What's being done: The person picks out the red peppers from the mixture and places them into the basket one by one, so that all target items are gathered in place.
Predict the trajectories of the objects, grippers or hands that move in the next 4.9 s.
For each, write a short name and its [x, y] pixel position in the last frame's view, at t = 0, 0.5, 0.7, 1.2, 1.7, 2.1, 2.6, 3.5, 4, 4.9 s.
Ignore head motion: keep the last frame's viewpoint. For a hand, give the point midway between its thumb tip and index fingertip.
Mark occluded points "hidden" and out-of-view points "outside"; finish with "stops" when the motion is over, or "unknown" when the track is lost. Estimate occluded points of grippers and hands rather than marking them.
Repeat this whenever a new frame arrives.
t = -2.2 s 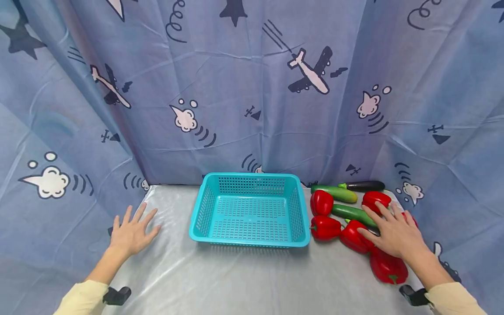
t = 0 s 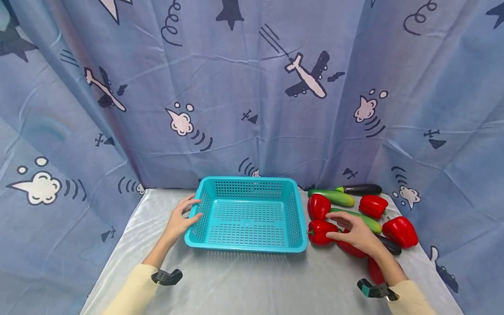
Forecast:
red bell pepper: [323, 232] [323, 232] [323, 232] [322, 231] [321, 230] [321, 225] [323, 221] [328, 221] [322, 212] [298, 202]
right hand: [334, 224] [331, 225] [329, 226] [325, 229] [324, 228] [327, 221] [335, 214] [343, 213] [337, 199] [310, 195]

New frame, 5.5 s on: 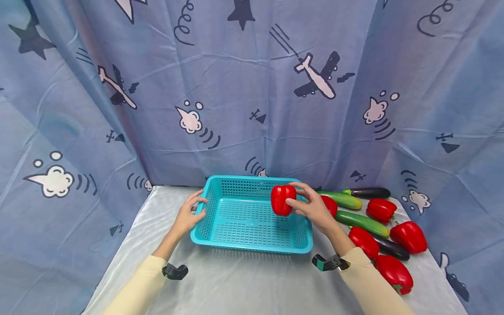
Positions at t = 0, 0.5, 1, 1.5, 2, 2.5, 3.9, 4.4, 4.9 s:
red bell pepper: [283, 199] [276, 194] [263, 195] [251, 199] [249, 203] [245, 206] stops
right hand: [297, 192] [286, 189] [273, 189] [262, 192] [260, 195] [256, 198] [259, 192] [264, 191] [273, 192]

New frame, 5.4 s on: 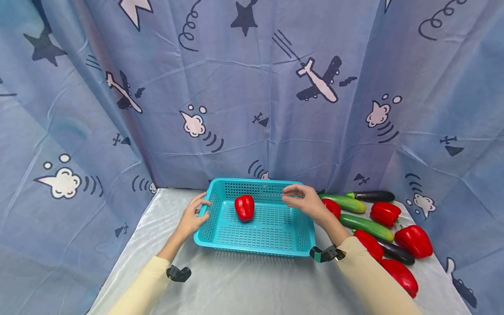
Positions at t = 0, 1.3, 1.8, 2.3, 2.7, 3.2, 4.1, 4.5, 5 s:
right hand: [290, 195] [343, 201] [345, 200] [339, 202] [337, 203] [333, 205] [333, 206] [334, 203] [338, 201]

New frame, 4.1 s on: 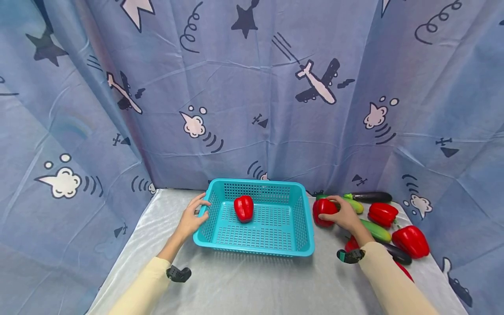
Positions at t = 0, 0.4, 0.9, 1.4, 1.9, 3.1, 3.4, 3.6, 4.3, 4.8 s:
red bell pepper: [324, 213] [323, 210] [325, 208] [325, 206] [322, 201] [295, 197] [289, 196] [284, 197] [272, 199] [267, 198]
right hand: [331, 206] [333, 203] [336, 201] [338, 198] [333, 195] [307, 191] [302, 189] [297, 190] [285, 192] [280, 192]

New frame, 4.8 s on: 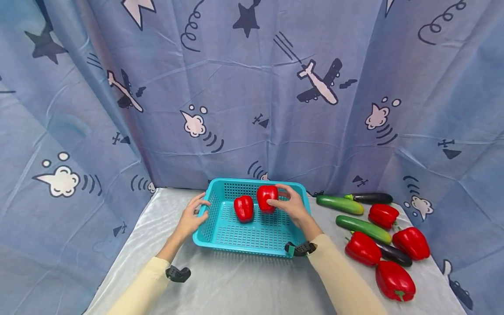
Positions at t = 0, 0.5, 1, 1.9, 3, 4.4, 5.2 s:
red bell pepper: [268, 199] [266, 202] [266, 206] stops
right hand: [280, 192] [278, 196] [278, 199] [277, 202] [281, 196] [290, 197] [322, 203]

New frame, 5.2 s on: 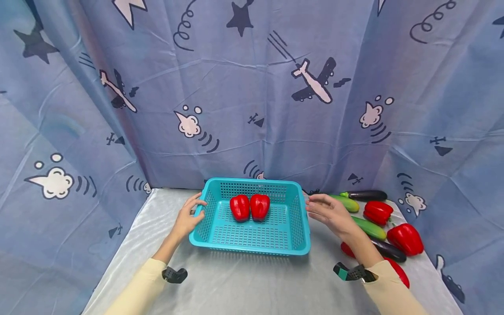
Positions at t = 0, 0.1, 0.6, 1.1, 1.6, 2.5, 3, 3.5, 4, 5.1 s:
red bell pepper: [350, 249] [350, 249] [350, 249] [350, 249] [350, 249] [358, 245] [356, 246] [354, 243] [346, 236] [336, 220]
right hand: [317, 201] [322, 203] [341, 208] [359, 216] [368, 220] [366, 235] [364, 238] [363, 233] [359, 226] [350, 210]

